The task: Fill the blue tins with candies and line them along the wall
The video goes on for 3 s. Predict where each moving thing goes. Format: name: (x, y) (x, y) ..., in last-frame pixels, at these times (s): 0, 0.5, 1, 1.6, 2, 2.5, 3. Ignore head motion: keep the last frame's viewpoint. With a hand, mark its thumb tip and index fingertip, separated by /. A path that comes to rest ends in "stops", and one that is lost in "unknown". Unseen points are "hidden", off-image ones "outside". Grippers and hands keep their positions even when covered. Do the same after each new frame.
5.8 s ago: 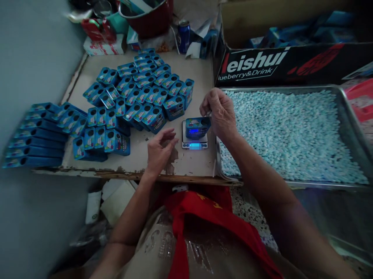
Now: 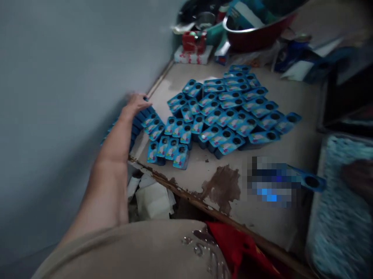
blue candy tin: (297, 179) (297, 179) (283, 166) (331, 169) (367, 177) (371, 169) outside

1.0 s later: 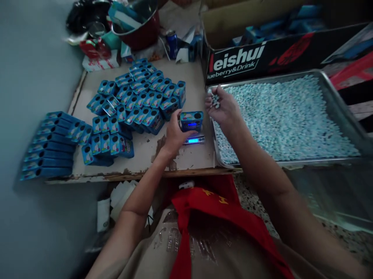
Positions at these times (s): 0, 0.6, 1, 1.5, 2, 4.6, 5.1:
blue candy tin: (191, 121) (208, 110) (220, 106) (221, 101) (222, 104) (187, 119) (192, 122)
left hand: (196, 130)/(184, 110) (207, 117)/(205, 108) (217, 114)/(217, 102) (222, 111)/(218, 98) (222, 112)/(219, 99) (194, 125)/(184, 115) (172, 138)/(167, 131)
right hand: (213, 75)/(213, 91) (216, 79)/(217, 84) (260, 65)/(229, 80) (270, 68)/(249, 80) (242, 102)/(249, 112) (246, 89)/(245, 92) (243, 123)/(240, 123)

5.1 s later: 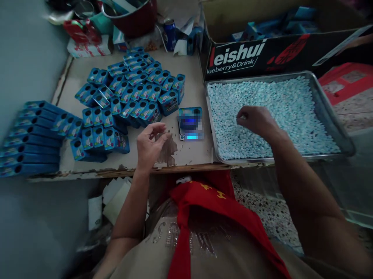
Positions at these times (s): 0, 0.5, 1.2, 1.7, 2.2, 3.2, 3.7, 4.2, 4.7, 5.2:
blue candy tin: (190, 118) (190, 118) (190, 118) (226, 97) (241, 80) (189, 115) (189, 115) (189, 115) (189, 115) (217, 98)
left hand: (170, 133)/(164, 126) (170, 136)/(166, 127) (185, 125)/(175, 112) (217, 98)/(223, 94) (230, 83)/(234, 78) (163, 136)/(155, 126) (154, 141)/(146, 133) (170, 135)/(165, 126) (181, 127)/(171, 113) (213, 109)/(223, 106)
right hand: (239, 120)/(236, 120) (236, 120)/(234, 122) (231, 118)/(227, 117) (225, 90)/(221, 103) unknown

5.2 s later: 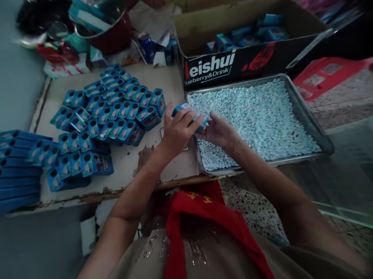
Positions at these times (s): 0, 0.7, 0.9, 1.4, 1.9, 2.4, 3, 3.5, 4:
blue candy tin: (192, 117) (171, 135) stops
left hand: (193, 125)/(202, 122) (171, 142)/(161, 130) (158, 151)/(151, 140) (156, 155)/(151, 146) (159, 153)/(154, 144) (158, 153)/(154, 143) (162, 135)/(158, 127) (185, 148)/(185, 122) (177, 143)/(167, 126)
right hand: (202, 106)/(202, 120) (179, 122)/(184, 127) (164, 128)/(174, 131) (171, 130)/(173, 128) (173, 134)/(174, 132) (184, 118)/(183, 116) (214, 120)/(213, 119) (215, 124)/(215, 124) (202, 130)/(203, 130)

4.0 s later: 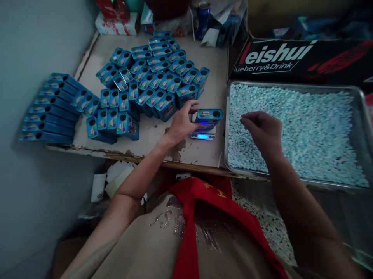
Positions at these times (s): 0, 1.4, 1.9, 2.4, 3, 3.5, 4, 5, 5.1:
blue candy tin: (209, 118) (216, 104) (53, 26) (63, 52) (71, 72) stops
blue candy tin: (187, 94) (187, 94) (187, 94) (182, 95) (201, 116) (208, 114) (208, 114) (209, 113) (211, 113)
left hand: (207, 127)/(202, 107) (214, 113)/(211, 100) (79, 49)/(55, 22) unknown
right hand: (241, 120)/(241, 120) (241, 112)/(240, 110) unknown

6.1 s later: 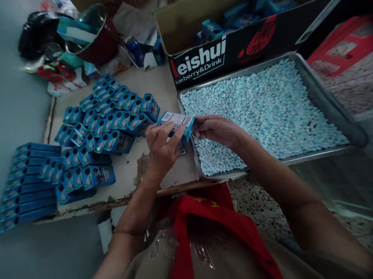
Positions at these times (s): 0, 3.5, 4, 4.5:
blue candy tin: (177, 125) (9, 156) hidden hidden
blue candy tin: (140, 124) (169, 139) (173, 136) (173, 136)
left hand: (176, 134)/(183, 125) (47, 182)/(20, 169) unknown
right hand: (199, 132)/(195, 128) (175, 139)/(174, 139) (221, 139)/(224, 126) unknown

